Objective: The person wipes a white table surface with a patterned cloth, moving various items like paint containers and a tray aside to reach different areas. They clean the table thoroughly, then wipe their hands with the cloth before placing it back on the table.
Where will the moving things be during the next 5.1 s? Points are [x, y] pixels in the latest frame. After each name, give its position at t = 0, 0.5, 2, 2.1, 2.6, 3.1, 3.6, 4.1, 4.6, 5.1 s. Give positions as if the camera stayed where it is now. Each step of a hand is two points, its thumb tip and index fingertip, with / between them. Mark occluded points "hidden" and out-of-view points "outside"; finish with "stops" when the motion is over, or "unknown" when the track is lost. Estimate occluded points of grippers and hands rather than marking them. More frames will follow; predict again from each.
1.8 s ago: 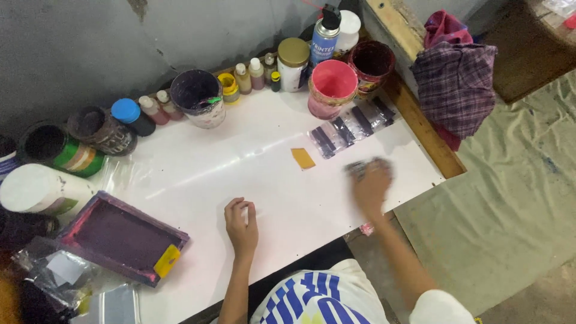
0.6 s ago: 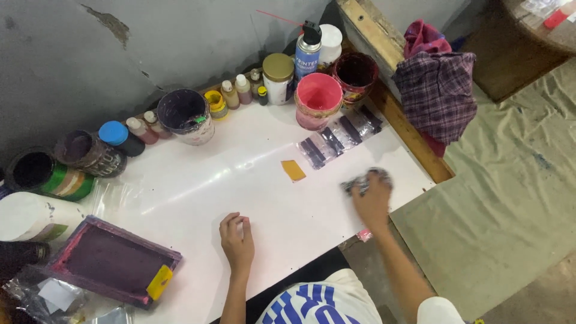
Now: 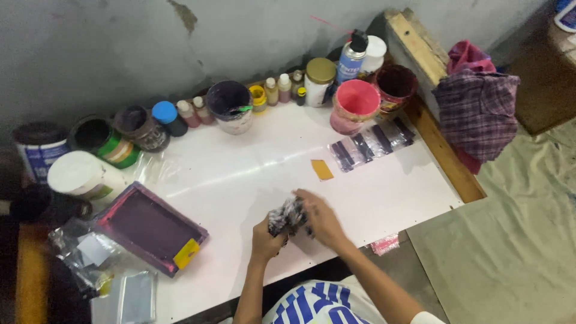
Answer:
black and white patterned cloth: [290, 216] [285, 209] [241, 189] [240, 188] [274, 186] [273, 187] [280, 178] [285, 176] [271, 199] [302, 230]
left hand: [288, 223]/[281, 229] [254, 215]/[258, 221] [254, 210]/[252, 205] [252, 210]/[249, 202] [252, 208]/[253, 202] [252, 210]/[251, 203] [256, 209]/[256, 205] [259, 210]/[259, 206] [246, 212]/[236, 206] [249, 212]/[251, 207]
right hand: [303, 196]/[293, 190] [282, 197]/[300, 177] [202, 154]/[204, 138] [203, 151]/[208, 136] [264, 137]/[273, 123] [254, 134]/[257, 124] [274, 123]/[278, 108] [279, 121]/[284, 108] [244, 172]/[249, 155] [288, 178]/[296, 160]

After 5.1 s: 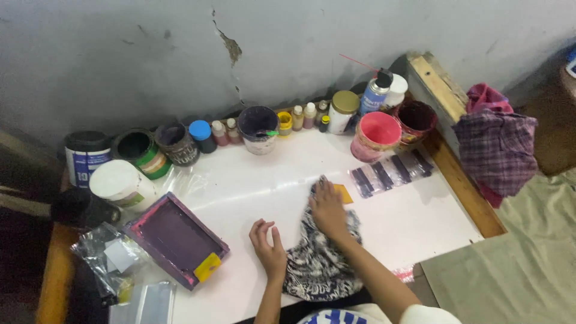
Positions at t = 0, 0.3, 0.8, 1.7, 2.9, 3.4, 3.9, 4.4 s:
black and white patterned cloth: [321, 252] [317, 274] [376, 259] [346, 268] [316, 263] [319, 268] [318, 268] [325, 259]
left hand: [273, 229]/[274, 224] [273, 229]/[275, 228] [274, 228]/[283, 236] [240, 240]/[274, 214] [246, 237]/[280, 220] [242, 239]/[285, 218] [242, 235]/[278, 215] [231, 247]/[265, 210]
right hand: [310, 199]/[317, 182] [290, 239]/[293, 217] [395, 214]/[413, 210] [328, 219]/[327, 208] [281, 214]/[270, 207] [272, 241]/[263, 234] [272, 255]/[261, 246] [285, 225]/[283, 214]

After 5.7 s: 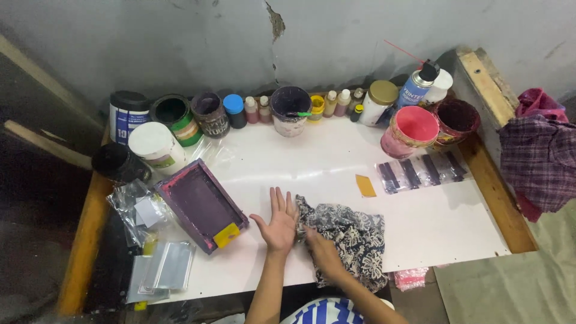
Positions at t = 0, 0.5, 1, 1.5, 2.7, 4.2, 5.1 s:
black and white patterned cloth: [345, 241] [343, 242] [344, 240] [347, 241] [346, 242] [352, 238] [419, 235]
left hand: [250, 216]/[273, 188] [246, 217]/[282, 186] [243, 218]/[279, 187] [240, 219]/[277, 189] [247, 214]/[285, 187] [268, 207]/[297, 196] [277, 205]/[295, 199]
right hand: [311, 230]/[301, 225] [290, 221]/[295, 204] [295, 211]/[299, 199] [317, 199]/[310, 201] [317, 193]/[309, 209] [330, 212]/[333, 202] [418, 204]/[454, 202]

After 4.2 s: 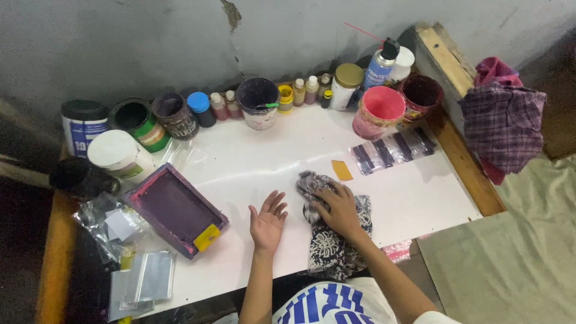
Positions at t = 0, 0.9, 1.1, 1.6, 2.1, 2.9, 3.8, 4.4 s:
black and white patterned cloth: [335, 225] [398, 213] [399, 211] [405, 205] stops
clear plastic bags: [183, 153] [183, 153] [183, 153] [183, 153] [183, 153] [210, 163] [257, 167] [250, 165]
left hand: [248, 205]/[276, 191] [257, 202]/[274, 193] [258, 202]/[275, 193] [262, 201]/[277, 195] [275, 206]/[281, 225] [270, 172]/[244, 166] [258, 184]/[259, 177] [268, 186]/[261, 178]
right hand: [310, 202]/[313, 192] [394, 183]/[427, 177] [379, 197]/[411, 187] [357, 192]/[384, 181] [283, 211]/[300, 187] [283, 194]/[296, 178] [278, 195]/[279, 181] [272, 192]/[270, 180]

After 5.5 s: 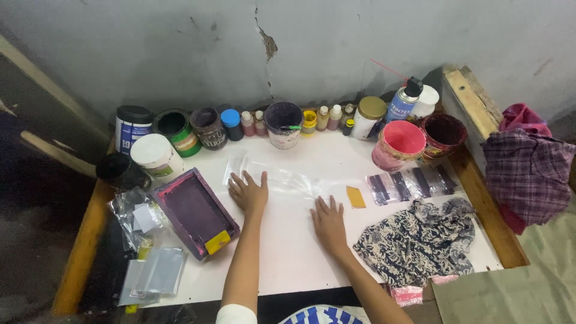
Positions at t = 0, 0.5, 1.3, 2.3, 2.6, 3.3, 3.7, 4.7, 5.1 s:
left hand: [265, 172]/[244, 174] [257, 172]/[242, 158] [273, 188]/[273, 177] [267, 195]/[264, 187] stops
right hand: [311, 210]/[315, 201] [323, 209]/[328, 201] [320, 208]/[325, 201] [324, 195]/[339, 185] [324, 194]/[336, 187] [323, 194]/[335, 182] [322, 196]/[332, 187] stops

